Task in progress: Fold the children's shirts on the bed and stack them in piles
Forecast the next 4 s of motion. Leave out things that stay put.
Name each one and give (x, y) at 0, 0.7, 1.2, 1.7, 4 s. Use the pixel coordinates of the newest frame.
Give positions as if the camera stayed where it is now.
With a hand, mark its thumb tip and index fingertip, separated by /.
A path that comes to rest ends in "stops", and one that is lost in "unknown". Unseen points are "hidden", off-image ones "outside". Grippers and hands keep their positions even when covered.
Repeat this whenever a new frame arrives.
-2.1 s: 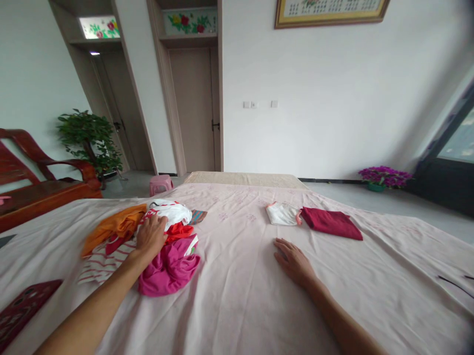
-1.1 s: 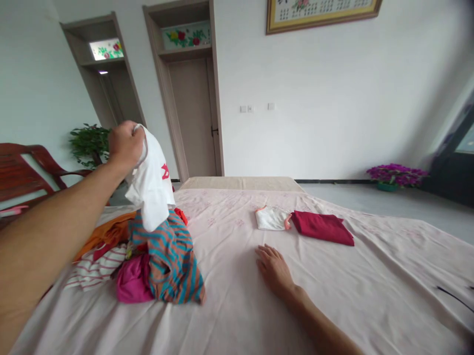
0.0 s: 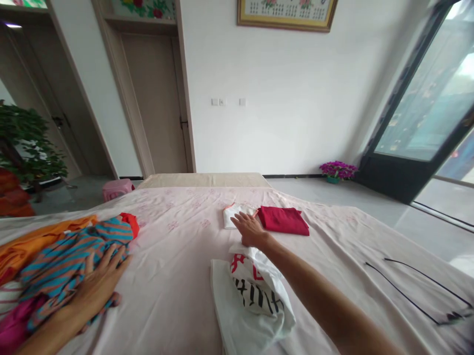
white CHINA print T-shirt: (252, 296) (252, 296) (248, 297) (236, 273) (210, 277)
teal and orange striped shirt: (74, 264) (77, 256) (115, 240) stops
left hand: (120, 290)/(135, 263) (96, 293)/(128, 265) (157, 269)/(167, 257) (218, 240)/(220, 234) unknown
right hand: (245, 236)/(231, 219) (243, 216)/(234, 208) (269, 263)/(262, 254) (249, 206)/(239, 204) (251, 214)/(246, 208)

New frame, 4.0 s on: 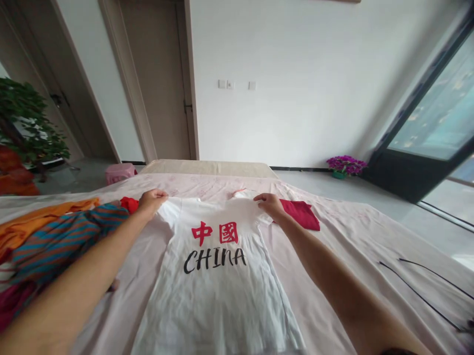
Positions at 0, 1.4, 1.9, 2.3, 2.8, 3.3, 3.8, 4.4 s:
white CHINA print T-shirt: (216, 266) (219, 261) (219, 261) (219, 261) (219, 261) (216, 262) (214, 249) (219, 256)
folded dark red shirt: (300, 214) (292, 210) (313, 214) stops
folded white shirt with pink trim: (241, 194) (241, 194) (241, 194) (249, 196) (248, 192) (277, 195) stops
right hand: (261, 205)/(255, 199) (294, 222)/(282, 207) (313, 224)/(301, 212) (259, 196)/(263, 197) (256, 196)/(256, 195) (256, 193)/(256, 194) (245, 191)/(246, 192) (235, 227)/(238, 215)

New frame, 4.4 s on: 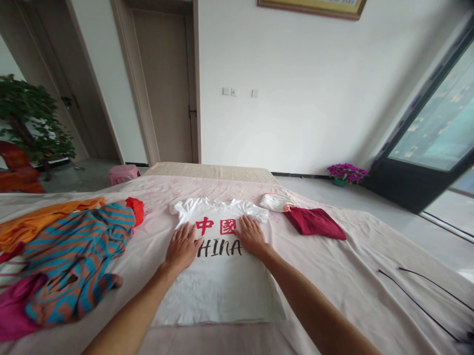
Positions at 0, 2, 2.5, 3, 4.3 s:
white CHINA print T-shirt: (219, 258) (214, 243) (208, 254) (211, 257) (222, 258)
left hand: (201, 239)/(196, 226) (177, 194)/(177, 195) (199, 213)/(199, 204) (170, 274)/(177, 252) (205, 207)/(208, 203)
right hand: (236, 230)/(239, 219) (203, 260)/(193, 252) unknown

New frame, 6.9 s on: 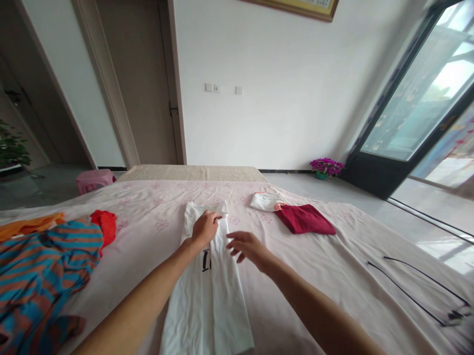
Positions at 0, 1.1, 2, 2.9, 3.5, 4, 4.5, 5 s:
white CHINA print T-shirt: (207, 276) (211, 270) (205, 279) (206, 254) (205, 243) (205, 241) (204, 240) (200, 261)
left hand: (214, 220)/(221, 217) (220, 232)/(221, 231) (161, 299)/(179, 298) (176, 262)/(179, 269) (186, 250)/(183, 247) (183, 244)/(178, 240) (173, 267)/(185, 263) (169, 252)/(174, 253)
right hand: (231, 245)/(225, 239) (224, 208)/(222, 202) (238, 285)/(228, 286) (236, 262)/(226, 261) (228, 251)/(225, 240) (228, 236)/(232, 227) (235, 262)/(226, 260) (234, 245)/(230, 250)

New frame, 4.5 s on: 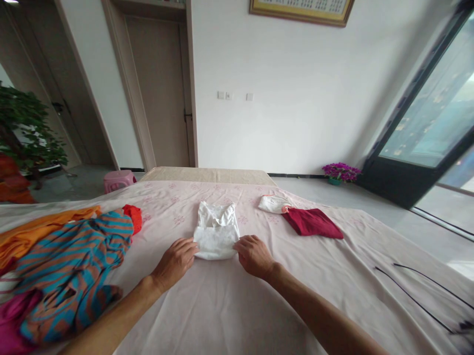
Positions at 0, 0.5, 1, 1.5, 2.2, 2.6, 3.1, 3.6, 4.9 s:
white CHINA print T-shirt: (216, 234) (214, 250) (214, 242) (213, 247) (215, 242) (217, 249) (250, 226) (273, 204) (269, 196)
left hand: (190, 255)/(200, 252) (188, 240)/(191, 242) (195, 226)/(194, 221) (210, 241)/(210, 228) (200, 239)/(185, 225) (207, 248)/(203, 239) (196, 247)/(181, 236) (195, 254)/(187, 239) (196, 256)/(193, 242)
right hand: (243, 255)/(235, 253) (242, 239)/(239, 243) (233, 222)/(234, 218) (215, 243)/(215, 232) (228, 263)/(226, 261) (228, 250)/(218, 256) (254, 220)/(256, 216) (282, 198)/(283, 197) (278, 196)/(279, 197)

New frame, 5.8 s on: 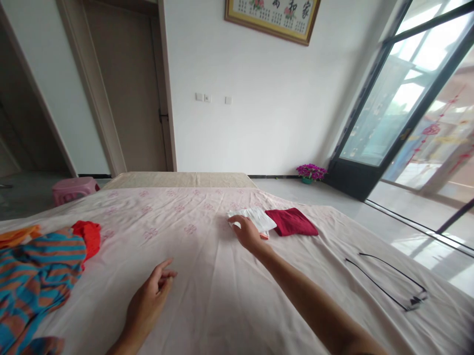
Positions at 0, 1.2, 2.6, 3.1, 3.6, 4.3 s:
teal and orange striped shirt: (37, 276) (12, 310) (212, 230) (184, 261) (186, 263) (165, 235)
left hand: (171, 276)/(171, 261) (10, 298)/(12, 302) (171, 248)/(173, 245) unknown
right hand: (234, 228)/(230, 221) (193, 273)/(185, 276) (236, 169)/(226, 166) (228, 218)/(219, 217) (214, 212)/(206, 210) (219, 212)/(220, 215)

